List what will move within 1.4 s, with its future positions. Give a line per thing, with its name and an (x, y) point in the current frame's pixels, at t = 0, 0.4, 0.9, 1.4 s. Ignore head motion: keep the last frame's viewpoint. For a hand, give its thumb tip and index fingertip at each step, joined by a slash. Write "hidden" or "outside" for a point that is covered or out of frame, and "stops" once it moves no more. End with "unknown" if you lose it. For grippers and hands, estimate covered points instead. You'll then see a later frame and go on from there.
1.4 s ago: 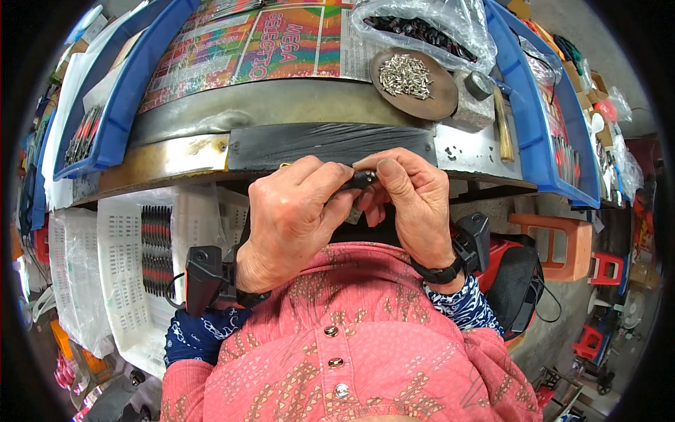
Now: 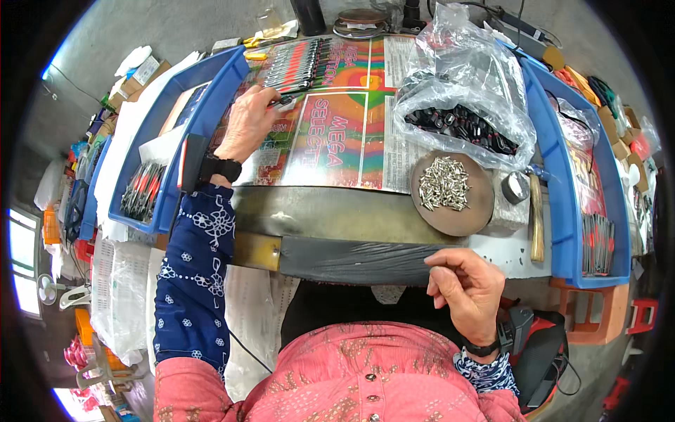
left hand: (272, 107)/(275, 95) (284, 98)/(290, 88) (283, 90)/(292, 83) (198, 144)/(200, 139)
right hand: (434, 267)/(428, 259) (430, 279)/(428, 266) (433, 274)/(431, 265) (446, 261)/(443, 255)

